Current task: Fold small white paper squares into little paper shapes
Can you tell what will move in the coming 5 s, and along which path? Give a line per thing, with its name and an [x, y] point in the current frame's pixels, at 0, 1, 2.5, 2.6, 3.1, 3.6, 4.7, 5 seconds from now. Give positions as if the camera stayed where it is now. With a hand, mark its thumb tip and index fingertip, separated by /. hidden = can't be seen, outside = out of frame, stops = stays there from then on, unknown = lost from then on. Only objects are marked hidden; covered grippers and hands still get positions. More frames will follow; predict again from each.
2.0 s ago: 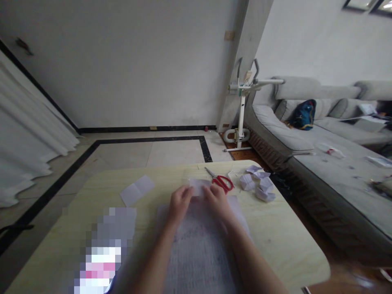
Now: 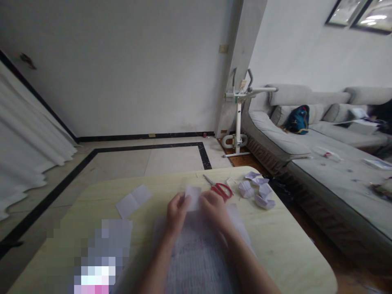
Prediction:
small white paper square: [194, 198] [200, 203] [195, 203] [195, 203] [196, 203] [195, 203] [195, 207] [194, 207]
left hand: [192, 197]/[192, 197] [199, 202]/[202, 202] [193, 197]/[195, 198] [194, 198]/[195, 198] [194, 198]/[196, 198] [194, 198]/[195, 198] [193, 199]/[194, 202] [192, 197]/[192, 199]

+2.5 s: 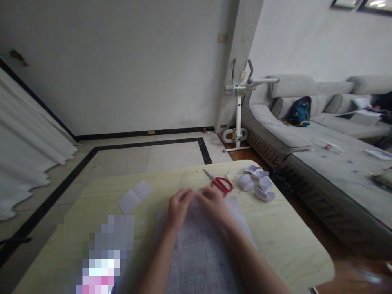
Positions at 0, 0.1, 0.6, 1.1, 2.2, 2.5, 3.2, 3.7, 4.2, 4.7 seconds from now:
left hand: [194, 191]/[195, 192] [194, 192]/[195, 193] [194, 192]/[196, 192] [195, 192]/[196, 192] [193, 193]/[194, 196] [192, 192]/[193, 194] [192, 191]/[192, 191] [194, 192]/[194, 194] [197, 195]/[197, 202] [197, 194]/[196, 202]

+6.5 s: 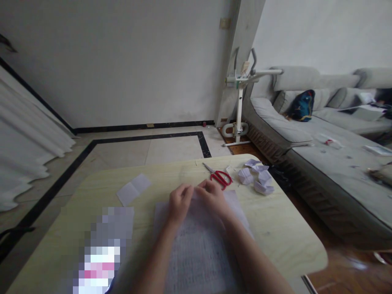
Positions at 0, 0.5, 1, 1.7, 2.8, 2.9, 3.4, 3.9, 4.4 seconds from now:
small white paper square: [195, 192] [191, 189] [198, 185] stops
left hand: [193, 186]/[194, 191] [189, 183]/[188, 186] [196, 188]/[197, 194] [193, 185]/[193, 181] [189, 185]/[192, 181] [191, 185]/[193, 181] [192, 185]/[194, 190] [192, 185]/[193, 188] [192, 185]/[192, 184]

